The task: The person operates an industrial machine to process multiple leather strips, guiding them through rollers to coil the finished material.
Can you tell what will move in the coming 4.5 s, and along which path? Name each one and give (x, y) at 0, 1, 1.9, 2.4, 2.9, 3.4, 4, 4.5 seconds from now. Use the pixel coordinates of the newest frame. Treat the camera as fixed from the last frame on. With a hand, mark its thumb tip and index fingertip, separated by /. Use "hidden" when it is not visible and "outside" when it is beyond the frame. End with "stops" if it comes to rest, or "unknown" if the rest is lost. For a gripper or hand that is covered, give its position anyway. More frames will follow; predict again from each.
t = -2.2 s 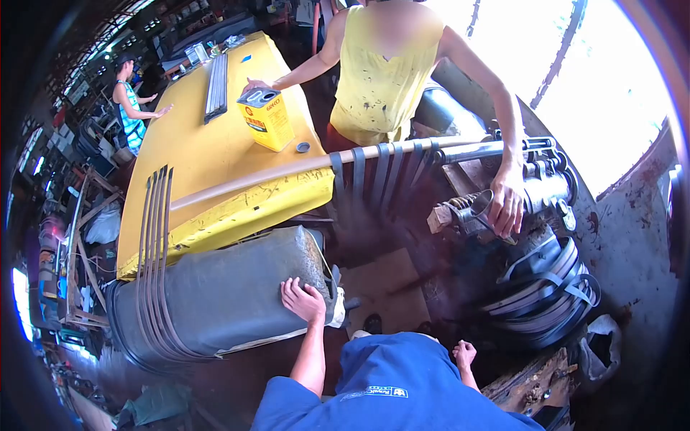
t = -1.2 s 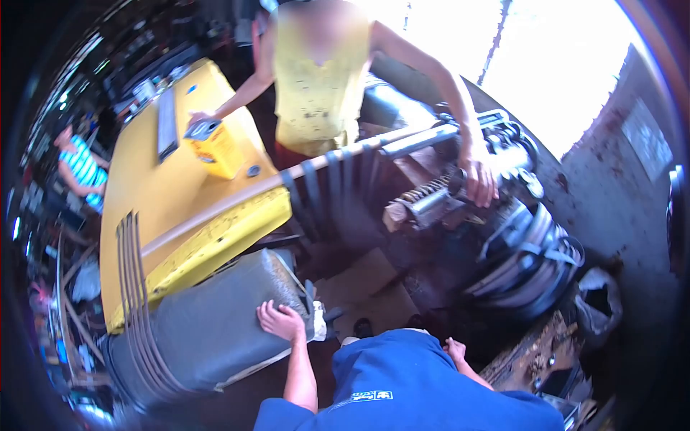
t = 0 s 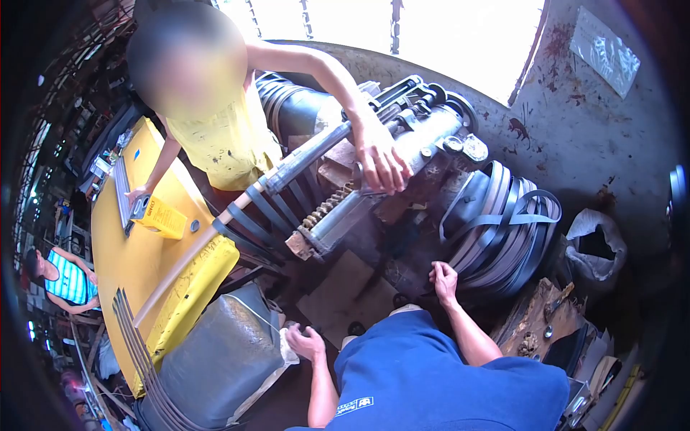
left hand: (308, 330)/(298, 325) (373, 360)/(375, 365) (372, 361)/(374, 363) (379, 363)/(381, 366) (377, 362)/(381, 365) (379, 363)/(380, 366) (365, 351)/(370, 355) (299, 268)/(286, 268)
right hand: (436, 263)/(432, 264) (437, 131)/(439, 129) stops

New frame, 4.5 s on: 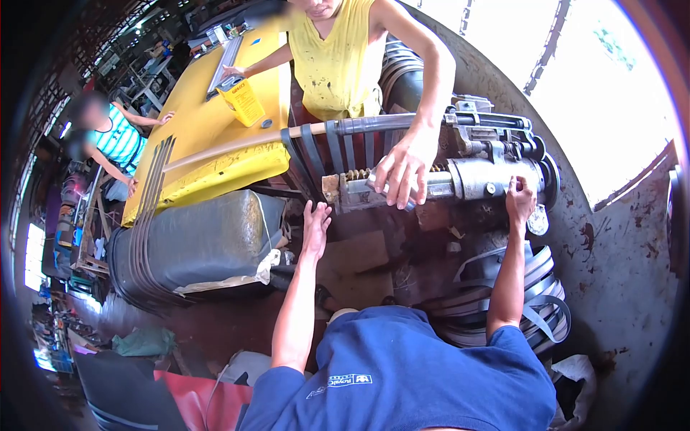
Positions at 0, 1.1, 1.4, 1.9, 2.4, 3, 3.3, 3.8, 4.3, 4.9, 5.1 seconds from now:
left hand: (318, 206)/(311, 201) (332, 188)/(330, 181) (333, 188)/(331, 184) (333, 188)/(330, 185) (333, 188)/(330, 184) (334, 189)/(332, 180) (339, 191)/(330, 179) (359, 218)/(325, 175) (350, 202)/(325, 175) stops

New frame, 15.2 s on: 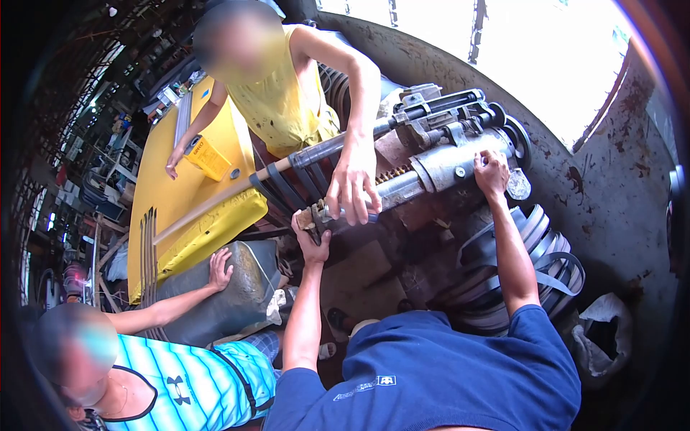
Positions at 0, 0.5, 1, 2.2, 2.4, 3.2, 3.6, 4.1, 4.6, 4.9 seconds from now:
right hand: (477, 155)/(481, 158) (477, 156)/(481, 157) (492, 152)/(495, 142) (479, 159)/(483, 156) stops

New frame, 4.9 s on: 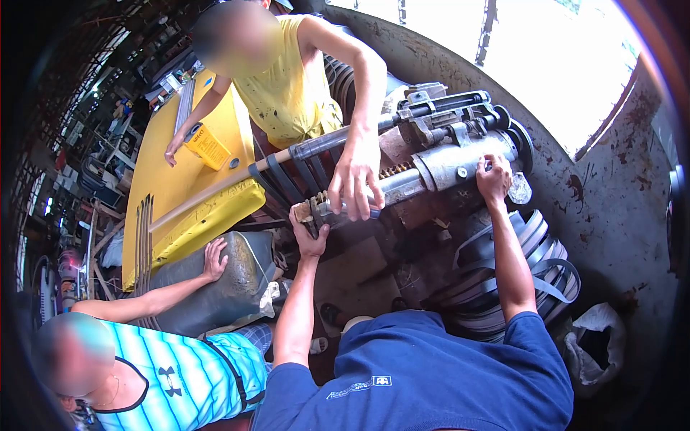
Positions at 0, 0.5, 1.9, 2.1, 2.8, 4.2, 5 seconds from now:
left hand: (327, 225)/(300, 203) (327, 225)/(298, 204) (311, 217)/(295, 207) (311, 218)/(305, 209) (312, 221)/(298, 208) (313, 218)/(311, 214) (312, 216)/(313, 214)

